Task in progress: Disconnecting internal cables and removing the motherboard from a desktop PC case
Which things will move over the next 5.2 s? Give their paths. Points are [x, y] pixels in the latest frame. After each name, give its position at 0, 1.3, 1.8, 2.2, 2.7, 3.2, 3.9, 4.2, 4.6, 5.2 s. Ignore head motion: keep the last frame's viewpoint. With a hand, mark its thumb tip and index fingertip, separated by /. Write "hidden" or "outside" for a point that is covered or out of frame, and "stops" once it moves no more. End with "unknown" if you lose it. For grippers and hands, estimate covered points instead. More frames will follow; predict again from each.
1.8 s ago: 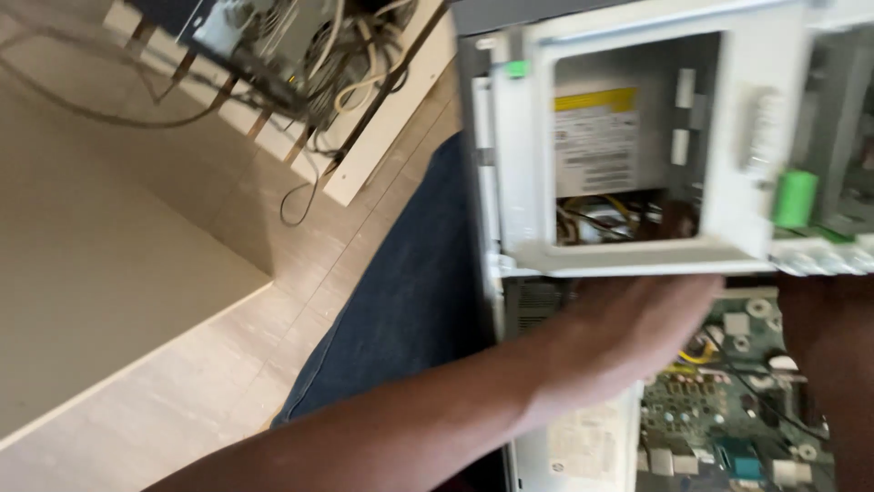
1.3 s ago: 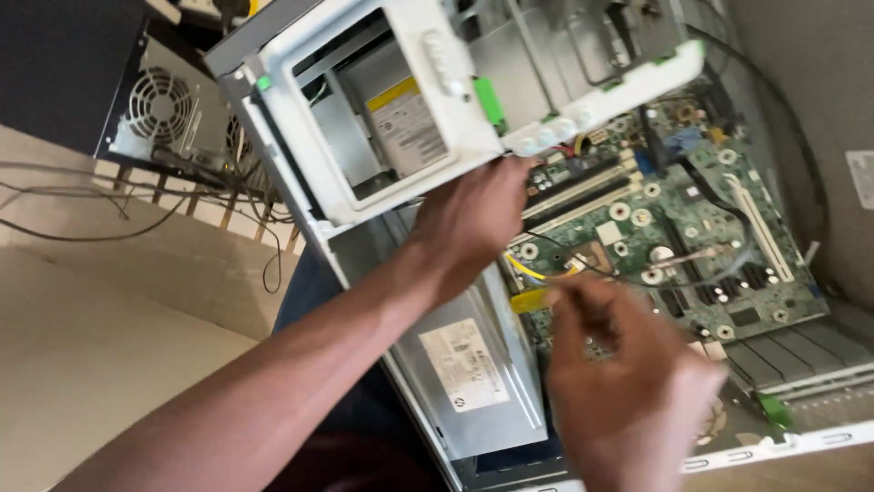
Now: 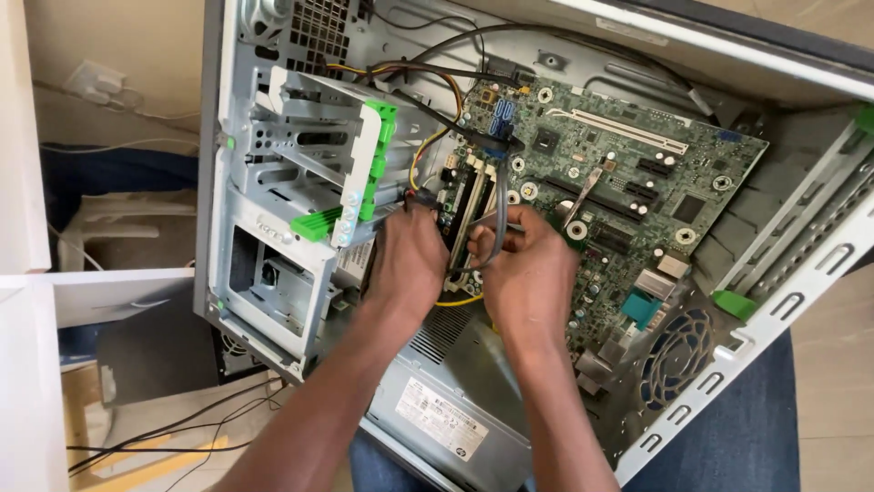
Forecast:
grey SATA data cable: [501, 219] [462, 223] [472, 215] [468, 212] [458, 212] [460, 209] [481, 208] [486, 220] [503, 220] [495, 224]
yellow and blue power cable with white plug: [462, 301] [448, 318] [442, 304] [456, 293] [459, 312] [445, 298] [461, 307] [456, 323] [454, 322] [465, 311]
multicoloured power wire bundle with black connector: [417, 191] [424, 208] [418, 198] [434, 194] [435, 206] [423, 197] [438, 203] stops
left hand: [453, 236]/[438, 241] [427, 247]/[429, 253] [428, 240]/[437, 256] [436, 228]/[440, 236] [442, 234]/[437, 258] [430, 225]/[423, 248] [428, 251]/[427, 247] [425, 246]/[431, 239] [414, 244]/[418, 233] [422, 234]/[419, 236]
right hand: [482, 237]/[483, 223] [460, 241]/[457, 235] [455, 242]/[451, 237] [454, 244]/[456, 223] [462, 230]/[458, 228] [477, 239]/[451, 256] [462, 231]/[459, 231] [458, 229]/[455, 227] stops

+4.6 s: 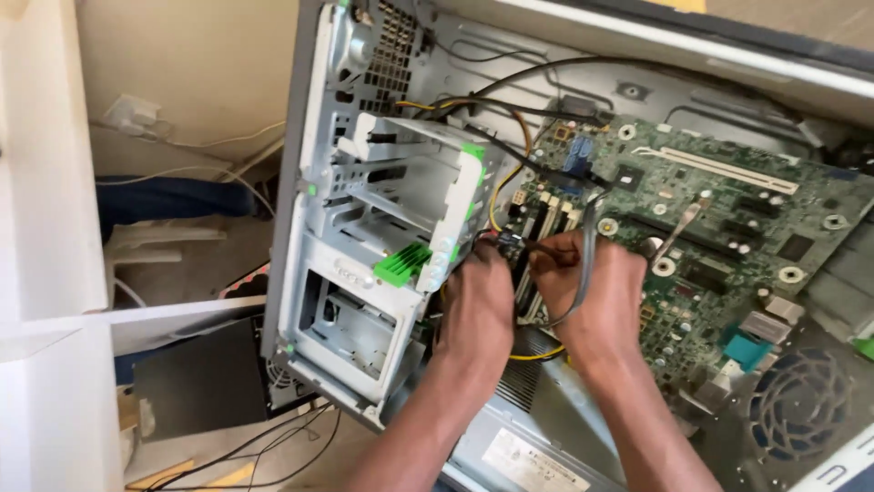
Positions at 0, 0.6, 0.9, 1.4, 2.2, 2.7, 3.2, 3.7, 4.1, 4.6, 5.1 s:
grey SATA data cable: [587, 253] [578, 256] [579, 251] [582, 249] [607, 236] [592, 246] [598, 246] [587, 246] [593, 224] [573, 207] [555, 202]
yellow and blue power cable with white plug: [535, 357] [538, 342] [530, 337] [534, 333] [534, 328] [532, 341] [503, 330] [488, 337] [473, 319] [488, 290] [502, 282]
multicoloured power wire bundle with black connector: [497, 234] [500, 230] [494, 226] [496, 234] [478, 238] [485, 274] [490, 255] stops
left hand: [491, 277]/[489, 264] [491, 264]/[484, 265] [504, 271]/[495, 277] [494, 291]/[498, 260] [501, 316]/[474, 218] [487, 304]/[481, 254] [455, 354]/[449, 295] [473, 352]/[486, 350] [462, 362]/[486, 292] [470, 365]/[480, 286] [476, 336]/[484, 273]
right hand: [536, 262]/[534, 253] [533, 262]/[531, 254] [531, 267]/[530, 259] [530, 262]/[533, 255] [541, 277]/[544, 272] [550, 314]/[555, 302] [542, 327]/[548, 314] [530, 333]/[542, 327] [514, 323]/[520, 314] [552, 309]/[547, 301] [560, 304]/[554, 297]

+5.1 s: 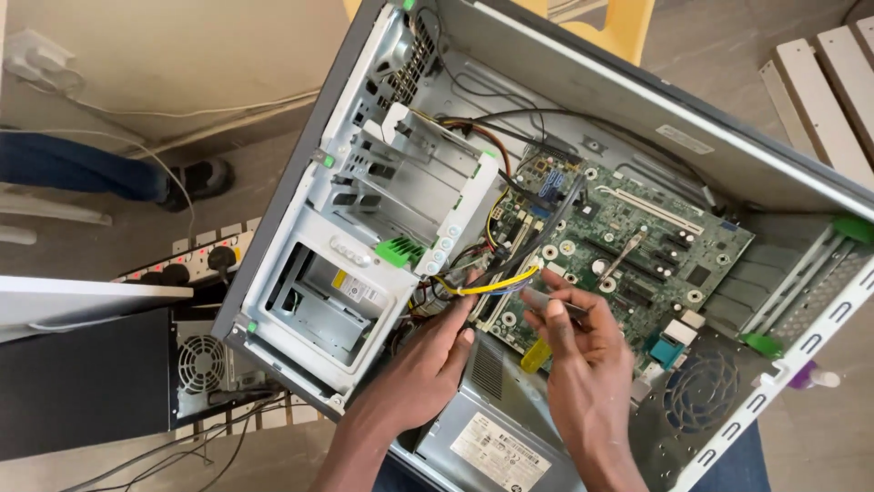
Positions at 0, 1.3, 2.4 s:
grey SATA data cable: [553, 221] [488, 218] [502, 199]
yellow and blue power cable with white plug: [497, 286] [476, 276] [483, 276]
multicoloured power wire bundle with black connector: [490, 242] [460, 250] [473, 246]
left hand: [472, 331]/[477, 278] [451, 317]/[494, 269] [422, 309]/[466, 274]
right hand: [554, 304]/[544, 301] [525, 284]/[517, 282] [530, 393]/[523, 371]

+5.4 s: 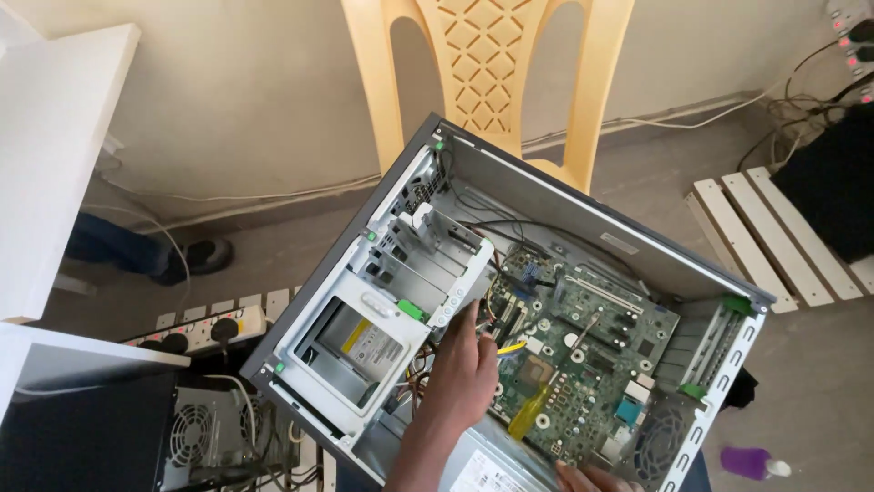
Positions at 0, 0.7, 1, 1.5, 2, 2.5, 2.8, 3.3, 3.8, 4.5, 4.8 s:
open desktop PC case: [512, 335] [518, 336] [511, 334] [501, 335] [505, 342] [509, 340] [506, 333] [523, 329] [536, 326] [499, 337] [505, 338]
grey SATA data cable: [557, 290] [555, 308] [555, 308] [555, 308] [555, 308] [555, 308] [555, 308] [555, 308] [514, 296] [509, 273] [508, 275]
yellow and blue power cable with white plug: [508, 350] [508, 350] [508, 350] [508, 350] [508, 350] [508, 350] [491, 358] [465, 357] [462, 343] [473, 340] [474, 335]
multicoloured power wire bundle with black connector: [489, 309] [483, 340] [492, 335] [505, 294] [510, 308] [483, 330] [489, 326] stops
left hand: [486, 333]/[474, 299] [479, 364]/[486, 345] [484, 359]/[488, 326] [508, 302]/[517, 297] [523, 315]/[523, 308] [511, 328]/[498, 330] [462, 369]/[459, 349] [465, 384]/[445, 428] [450, 383]/[455, 343] [451, 381]/[455, 343] [443, 373]/[459, 342]
right hand: [560, 484]/[552, 460] [572, 474]/[570, 452] [567, 481]/[562, 457] [552, 480]/[545, 451] [535, 491]/[537, 462] [541, 487]/[542, 460] [550, 485]/[545, 456] [588, 472]/[579, 451] [597, 477]/[587, 457] [546, 474]/[539, 462] [549, 471]/[543, 460]

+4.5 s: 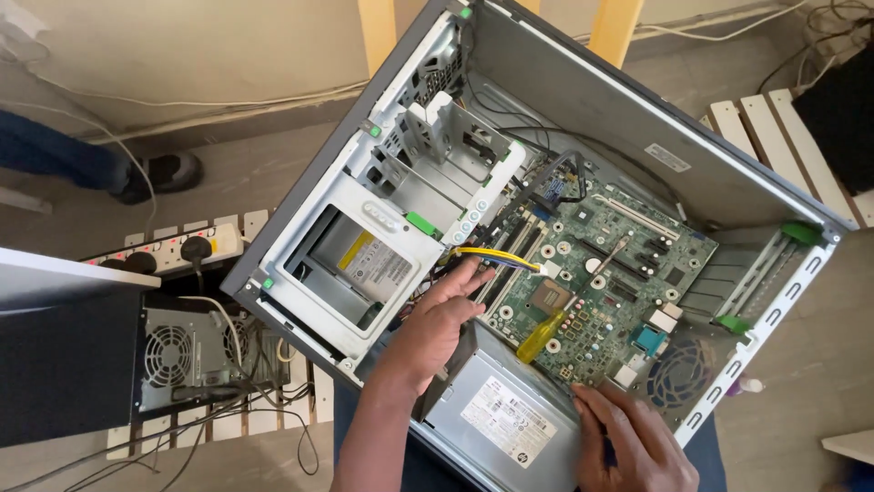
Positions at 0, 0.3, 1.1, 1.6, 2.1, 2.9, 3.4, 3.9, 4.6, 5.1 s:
grey SATA data cable: [553, 178] [554, 180] [601, 229] stops
yellow and blue power cable with white plug: [498, 256] [502, 251] [502, 267] [513, 291] [531, 281] stops
multicoloured power wire bundle with black connector: [508, 232] [508, 232] [508, 232] [518, 254] [524, 251] [498, 261] [490, 262] [485, 268] [488, 263] [519, 249]
left hand: [476, 300]/[478, 258] [469, 291]/[483, 258] [472, 307]/[495, 298] [491, 299]/[501, 280] [496, 276]/[487, 220] [495, 265]/[503, 261] [476, 258]/[490, 279] [466, 264]/[485, 272] [470, 268]/[491, 277] [487, 311]/[488, 268]
right hand: [580, 399]/[571, 387] [581, 396]/[575, 384] [580, 399]/[571, 381] [585, 415]/[577, 386] [576, 410]/[568, 384] [574, 410]/[570, 383] [578, 424]/[571, 380] [580, 397]/[577, 378] [578, 399]/[574, 376] [576, 428]/[567, 393]

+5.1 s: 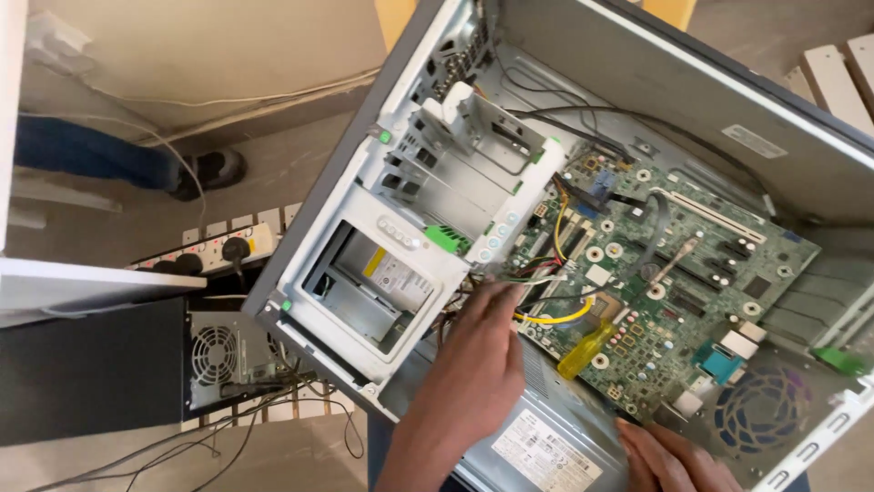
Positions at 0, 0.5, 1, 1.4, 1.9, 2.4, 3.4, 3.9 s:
open desktop PC case: [580, 260] [595, 255] [598, 257] [597, 261] [588, 259] [573, 265] [586, 264] [583, 255]
yellow and blue power cable with white plug: [554, 318] [545, 346] [547, 337] [551, 338] [560, 325] [560, 314] [552, 308] [552, 308]
multicoloured power wire bundle with black connector: [557, 260] [557, 269] [546, 266] [524, 253] [545, 242] [530, 237] [569, 253] [554, 253]
left hand: [518, 336]/[519, 283] [517, 350]/[521, 319] [524, 342]/[514, 339] [528, 345]/[524, 328] [538, 350]/[540, 309] [543, 319]/[513, 244] [544, 329]/[531, 286] [510, 379]/[511, 349]
right hand: [625, 455]/[615, 415] [674, 447]/[657, 417] [698, 426]/[662, 417] [662, 447]/[649, 417] [649, 449]/[637, 418] [635, 444]/[626, 415] [627, 451]/[623, 419] [643, 452]/[631, 419]

